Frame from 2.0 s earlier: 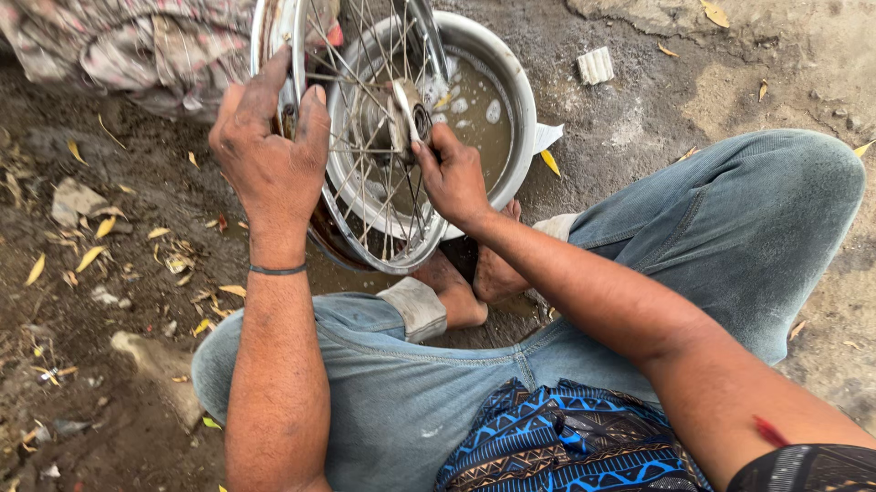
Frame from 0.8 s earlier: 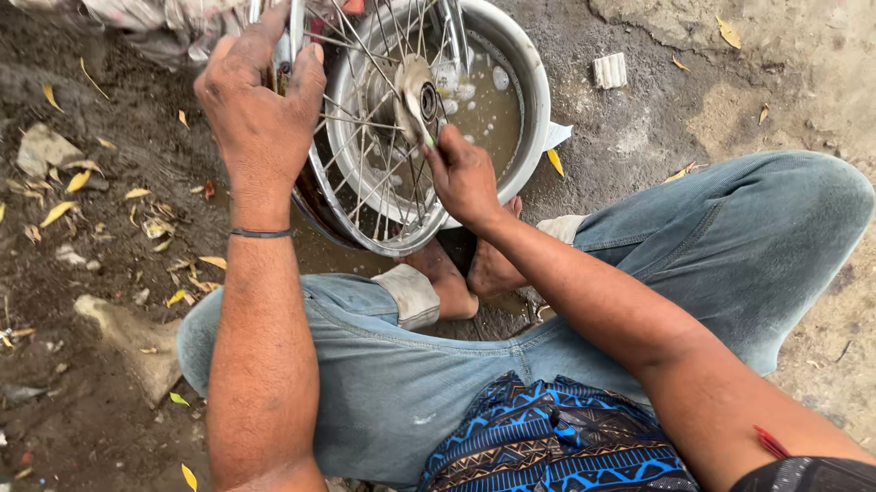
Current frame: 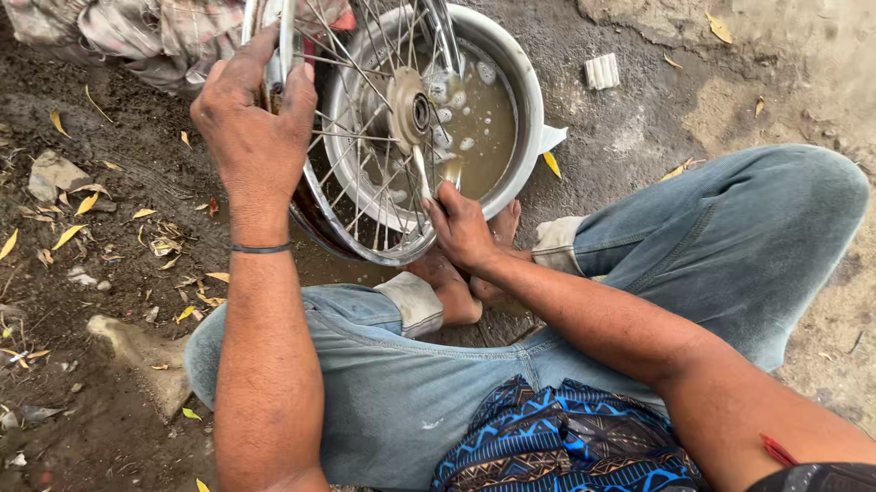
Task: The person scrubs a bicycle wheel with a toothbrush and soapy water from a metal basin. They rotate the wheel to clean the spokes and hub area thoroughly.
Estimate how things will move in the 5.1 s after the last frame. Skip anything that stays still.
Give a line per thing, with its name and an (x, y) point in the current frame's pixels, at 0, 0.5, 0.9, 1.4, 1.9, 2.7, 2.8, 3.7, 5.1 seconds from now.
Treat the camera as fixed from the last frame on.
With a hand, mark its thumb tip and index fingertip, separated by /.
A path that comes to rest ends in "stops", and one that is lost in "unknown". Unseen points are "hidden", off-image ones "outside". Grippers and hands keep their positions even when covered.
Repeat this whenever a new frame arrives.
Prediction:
spoked metal bicycle wheel: (376, 109) (387, 121) (396, 115) (388, 104) (376, 65) (384, 86) (383, 93) (389, 106) (393, 98)
white and green toothbrush: (423, 180) (437, 187) (438, 169) (495, 128) (637, 59) (569, 69) (520, 88) (434, 142) (454, 123)
left hand: (300, 74)/(274, 35) (312, 84)/(287, 44) (318, 84)/(293, 48) (296, 77)/(284, 34) (301, 71)/(287, 12) (291, 65)/(279, 15) (271, 66)/(266, 24) (262, 85)/(257, 40) (279, 79)/(263, 40)
right hand: (424, 195)/(445, 199) (430, 194)/(445, 198) (440, 176)/(453, 191) (503, 148)/(503, 138) (584, 77)/(617, 46) (566, 95)/(578, 85) (530, 113)/(533, 102) (431, 177)/(438, 169) (467, 135)/(464, 128)

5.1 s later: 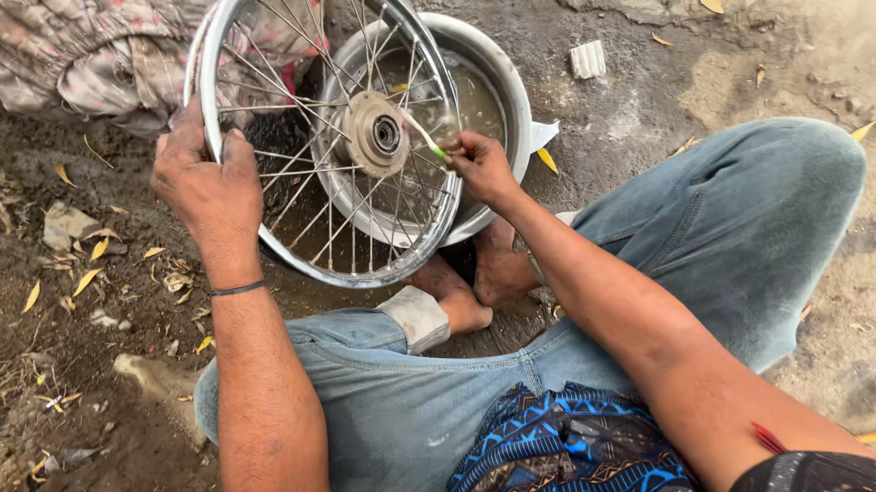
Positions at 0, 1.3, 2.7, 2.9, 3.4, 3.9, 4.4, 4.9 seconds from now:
white and green toothbrush: (427, 139) (410, 127) (406, 110) (424, 112) (417, 109) (402, 124) (433, 114) (426, 114)
left hand: (230, 137)/(209, 102) (250, 137)/(221, 92) stops
right hand: (441, 149)/(438, 143) (436, 134)/(444, 136) (425, 115)/(441, 118) (426, 113)/(440, 120) (426, 118)/(434, 121) stops

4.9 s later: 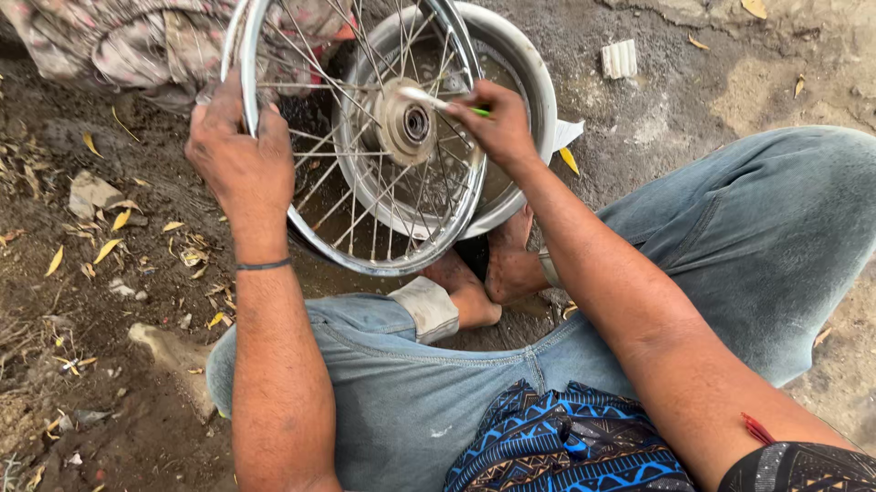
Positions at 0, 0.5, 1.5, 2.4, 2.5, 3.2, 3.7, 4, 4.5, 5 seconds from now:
spoked metal bicycle wheel: (375, 122) (375, 121) (379, 124) (372, 121) (367, 118) (362, 123) (364, 81) (358, 83) (359, 124) (353, 117)
white and green toothbrush: (442, 105) (414, 112) (456, 106) (422, 188) (423, 180) (493, 131) (654, 36) (666, 52) (453, 132) (408, 128)
left hand: (260, 114)/(241, 80) (265, 114)/(239, 72) (262, 117)/(237, 81) (255, 114)/(232, 76) (253, 110)/(237, 79) (260, 105)/(239, 78) (260, 97)/(255, 85) (270, 91)/(264, 83) (259, 101)/(236, 82) (256, 93)/(244, 92)
right hand: (444, 112)/(456, 115) (443, 114)/(454, 116) (447, 109)/(460, 113) (424, 206)/(437, 203) (425, 195)/(438, 191) (505, 149)/(508, 144) (597, 67)/(636, 12) (611, 68)/(651, 72) (467, 141)/(471, 138) (428, 165)/(443, 169)

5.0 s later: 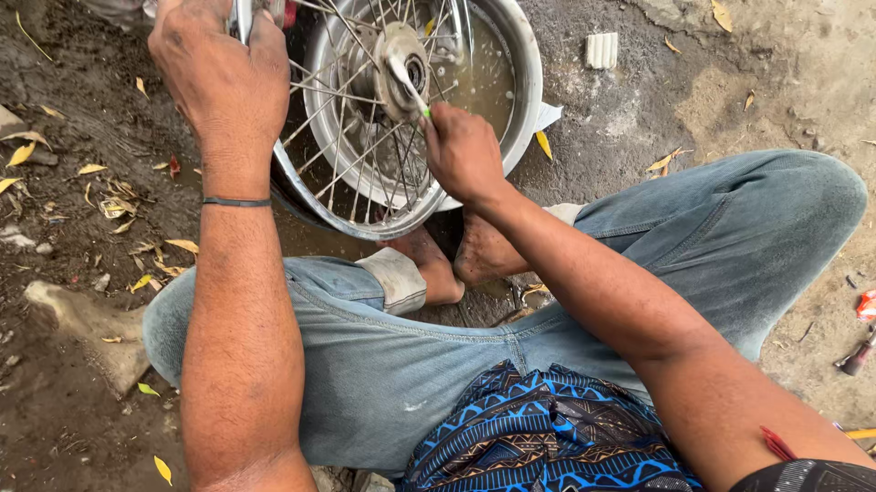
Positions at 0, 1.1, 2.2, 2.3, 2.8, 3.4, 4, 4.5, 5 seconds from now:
spoked metal bicycle wheel: (370, 72) (371, 78) (374, 77) (375, 76) (373, 76) (374, 78) (376, 79) (387, 76) (388, 66)
white and green toothbrush: (416, 98) (425, 138) (401, 76) (416, 115) (404, 72) (419, 60) (421, 70) (417, 91) (447, 55)
left hand: (263, 22)/(248, 18) (256, 40)/outside (272, 36)/outside (273, 34)/outside (274, 35)/outside (278, 39)/outside (288, 34)/outside (292, 42)/outside (294, 36)/outside
right hand: (433, 141)/(446, 148) (426, 141)/(438, 139) (414, 120)/(428, 130) (415, 120)/(427, 133) (411, 113)/(428, 127) (420, 91)/(433, 119) (424, 91)/(434, 99) (425, 96)/(435, 126) (440, 80)/(440, 113)

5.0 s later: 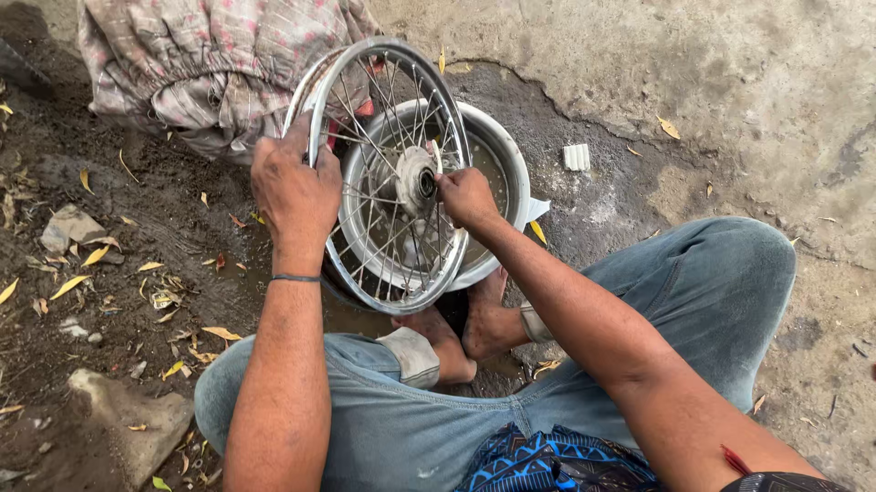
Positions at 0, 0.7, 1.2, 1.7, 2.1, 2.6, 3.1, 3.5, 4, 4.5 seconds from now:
spoked metal bicycle wheel: (393, 176) (390, 176) (399, 193) (405, 198) (405, 203) (402, 194) (400, 194) (408, 219) (400, 191) (375, 164)
white and green toothbrush: (439, 167) (433, 172) (432, 173) (422, 197) (432, 216) (422, 193) (425, 222) (439, 225) (426, 198) (416, 206)
left hand: (323, 158)/(302, 121) (322, 156)/(300, 120) (336, 155)/(323, 132) (349, 155)/(327, 127) (353, 161)/(328, 131) (349, 161)/(327, 129) (349, 156)/(323, 124) (361, 172)/(335, 133) (352, 161)/(326, 128) (318, 131)/(295, 94)
right hand: (434, 186)/(435, 211) (437, 187)/(446, 211) (429, 189)/(436, 210) (424, 202)/(436, 220) (432, 211)/(438, 217) (425, 222)/(441, 234) (424, 225)/(440, 235) (435, 223)/(446, 228) (431, 215)/(441, 226) (411, 209)/(427, 215)

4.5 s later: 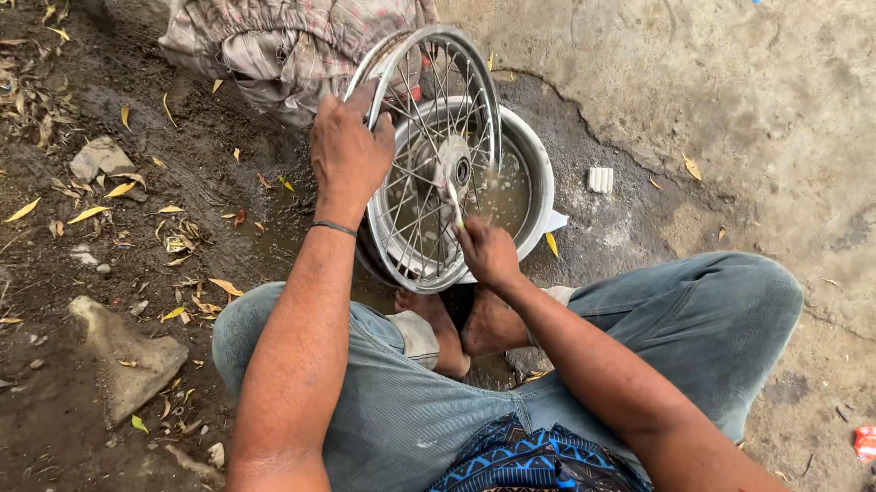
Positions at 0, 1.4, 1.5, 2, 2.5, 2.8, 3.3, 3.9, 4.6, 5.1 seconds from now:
white and green toothbrush: (457, 210) (455, 211) (454, 199) (461, 220) (463, 219) (458, 217) (456, 192) (454, 204) (457, 179) (459, 202)
left hand: (387, 120)/(373, 81) (379, 119)/(368, 87) (379, 118)/(365, 83) (387, 127)/(371, 92) (386, 116)/(367, 80) (379, 120)/(366, 91) stops
right hand: (453, 213)/(466, 222) (457, 220)/(473, 225) (459, 221)/(476, 227) (462, 227)/(479, 229) (461, 221)/(473, 220) (458, 230)/(474, 233) (458, 215)/(474, 226) (453, 214)/(469, 229) (458, 207)/(458, 219) (455, 202)/(464, 228)

